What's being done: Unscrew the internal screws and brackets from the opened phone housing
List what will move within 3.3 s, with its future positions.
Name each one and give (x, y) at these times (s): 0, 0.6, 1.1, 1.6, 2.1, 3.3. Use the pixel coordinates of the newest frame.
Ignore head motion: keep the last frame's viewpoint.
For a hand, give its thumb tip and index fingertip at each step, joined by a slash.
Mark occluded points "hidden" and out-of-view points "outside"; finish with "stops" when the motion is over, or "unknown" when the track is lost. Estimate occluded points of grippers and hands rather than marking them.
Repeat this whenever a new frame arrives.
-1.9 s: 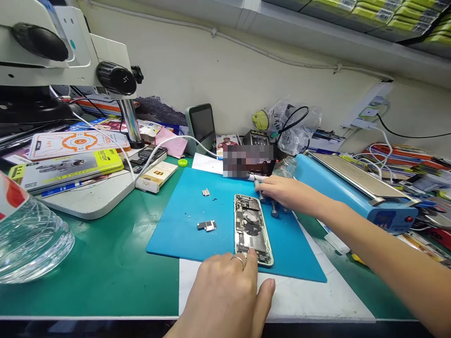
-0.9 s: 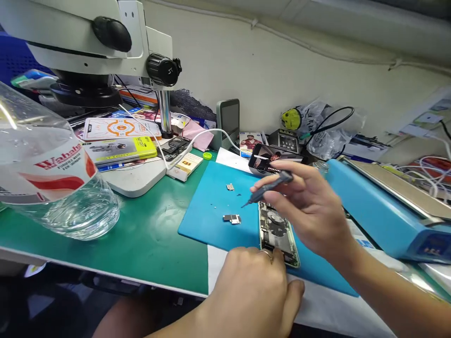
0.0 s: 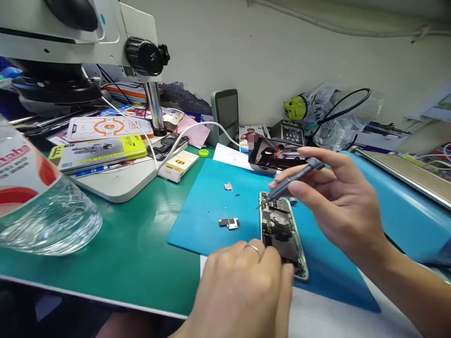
gray precision screwdriver: (290, 182) (318, 210) (314, 214) stops
left hand: (272, 259)/(277, 276) (272, 244)/(278, 235) (274, 245)/(283, 246) (273, 245)/(282, 250) (277, 245)/(279, 254) (277, 244)/(281, 256)
right hand: (284, 182)/(295, 156) (328, 202)/(340, 180) (321, 204)/(331, 181) (322, 206)/(332, 181) (322, 209)/(330, 183) (319, 212)/(327, 184)

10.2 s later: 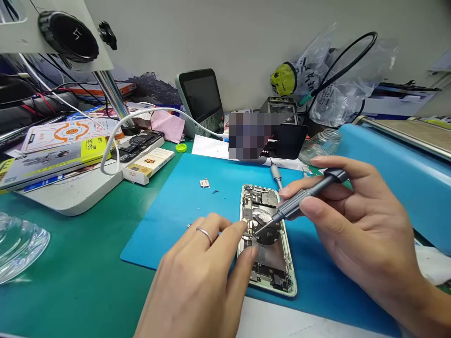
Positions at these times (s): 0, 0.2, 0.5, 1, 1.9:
gray precision screwdriver: (299, 202) (295, 207) (291, 212) stops
left hand: (239, 241)/(248, 228) (239, 247)/(253, 238) (235, 247)/(252, 253) (238, 249)/(252, 252) (237, 245)/(246, 254)
right hand: (303, 197)/(313, 162) (297, 201)/(308, 168) (294, 206)/(307, 174) (291, 206)/(305, 173) (288, 208)/(305, 174)

